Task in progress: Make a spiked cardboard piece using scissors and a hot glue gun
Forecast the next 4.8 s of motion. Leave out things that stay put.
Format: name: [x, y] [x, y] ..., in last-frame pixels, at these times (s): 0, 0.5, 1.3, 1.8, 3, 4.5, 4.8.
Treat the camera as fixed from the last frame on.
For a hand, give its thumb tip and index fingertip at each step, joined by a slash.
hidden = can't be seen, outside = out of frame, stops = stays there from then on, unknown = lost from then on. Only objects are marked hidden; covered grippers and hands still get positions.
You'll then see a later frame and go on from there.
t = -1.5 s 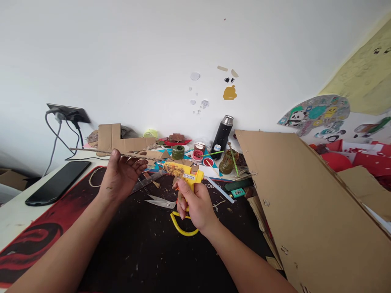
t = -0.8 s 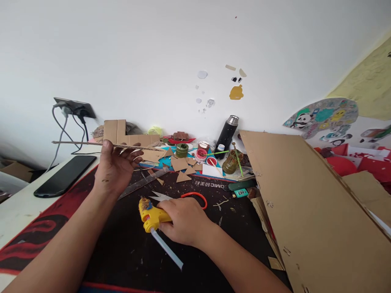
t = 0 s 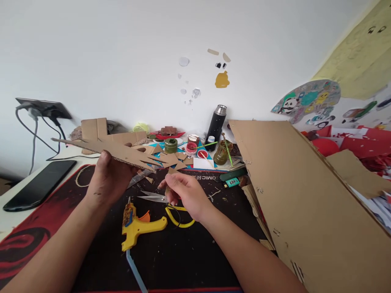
spiked cardboard piece: [115, 151] [122, 153] [113, 151] [109, 149] [125, 154] stops
left hand: [109, 150]/[132, 144] [121, 156]/[138, 145] [110, 151]/[128, 143] [109, 149]/[124, 144] [130, 155]/[143, 149] stops
right hand: [166, 171]/[161, 189] [167, 170]/[157, 191] [151, 189]/[145, 191] [196, 151]/[199, 170] [170, 178]/[171, 176] stops

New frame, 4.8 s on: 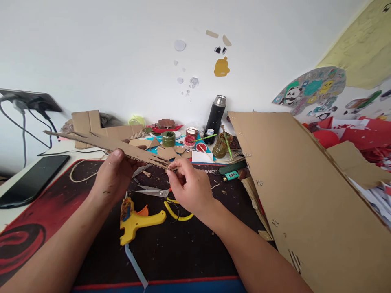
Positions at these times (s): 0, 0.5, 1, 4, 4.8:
spiked cardboard piece: [118, 147] [113, 146] [93, 141] [106, 144] [110, 143]
left hand: [123, 148]/[137, 143] [117, 145]/[133, 138] [101, 142]/[117, 137] [110, 144]/[127, 144] [115, 143]/[132, 141]
right hand: [170, 171]/[169, 169] [168, 172]/[168, 167] [183, 152]/[187, 157] [171, 165]/[176, 175] [179, 155]/[181, 169]

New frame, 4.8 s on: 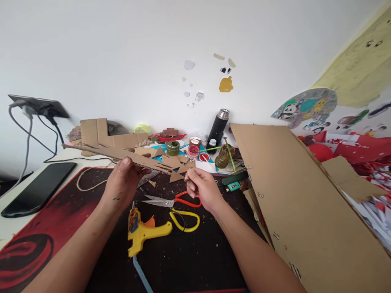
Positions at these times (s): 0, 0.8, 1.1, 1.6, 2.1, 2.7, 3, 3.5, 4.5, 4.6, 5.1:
spiked cardboard piece: [124, 156] [126, 155] [126, 155] [126, 155] [130, 156] [130, 158] [134, 159] stops
left hand: [130, 157]/[142, 154] [132, 157]/[145, 151] [132, 157]/[144, 155] [134, 158]/[145, 152] [136, 159]/[146, 154] [140, 159]/[147, 156] [141, 160]/[148, 157] [147, 163]/[152, 159] [146, 160]/[149, 159] stops
right hand: [187, 168]/[187, 180] [179, 178]/[181, 187] [180, 175]/[187, 190] [170, 185]/[170, 192] [167, 192]/[168, 198] [172, 185]/[178, 180] [174, 181]/[180, 178] [174, 181]/[176, 177] [179, 179]/[179, 181] stops

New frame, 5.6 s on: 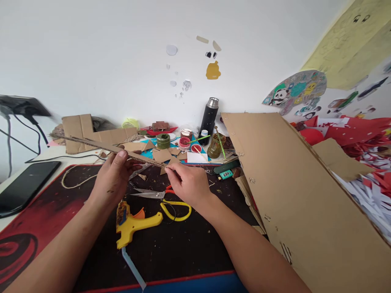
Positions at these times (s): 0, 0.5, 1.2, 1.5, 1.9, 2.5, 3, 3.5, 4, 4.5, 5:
spiked cardboard piece: [116, 150] [99, 147] [85, 145] [87, 146] [91, 146] [99, 148] [101, 148] [101, 148] [102, 149] [62, 144] [93, 147]
left hand: [127, 149]/[133, 150] [115, 144]/[121, 149] [99, 142]/[106, 147] [101, 142]/[108, 146] [104, 143]/[114, 147] [111, 145]/[117, 149] [115, 145]/[120, 149] [115, 145]/[124, 148] [113, 145]/[123, 148] [70, 136]/[89, 142] [103, 142]/[112, 148]
right hand: [167, 168]/[166, 171] [170, 162]/[170, 165] [177, 154]/[180, 162] [174, 160]/[174, 163] [174, 162]/[176, 169] [166, 171]/[176, 183] [160, 182]/[158, 188] [158, 186]/[159, 189] [163, 173]/[175, 187] [179, 155]/[179, 161] [163, 173]/[172, 188]

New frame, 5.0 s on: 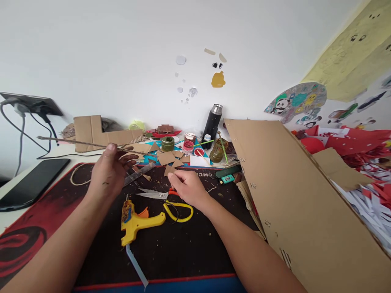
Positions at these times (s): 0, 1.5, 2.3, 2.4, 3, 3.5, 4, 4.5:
spiked cardboard piece: [104, 147] [124, 151] [90, 146] [96, 146] [111, 147] [121, 148] [121, 148] [114, 146]
left hand: [115, 143]/[121, 148] [135, 150]/[138, 150] [101, 137]/[108, 145] [108, 140]/[112, 148] [122, 145]/[132, 143] [127, 146]/[138, 139] [124, 150]/[135, 140] [119, 149]/[128, 139]
right hand: [167, 175]/[176, 189] [172, 171]/[171, 177] [179, 165]/[187, 178] [175, 169]/[184, 182] [160, 181]/[161, 184] [171, 169]/[169, 177] [174, 165]/[172, 172] [172, 168]/[169, 174]

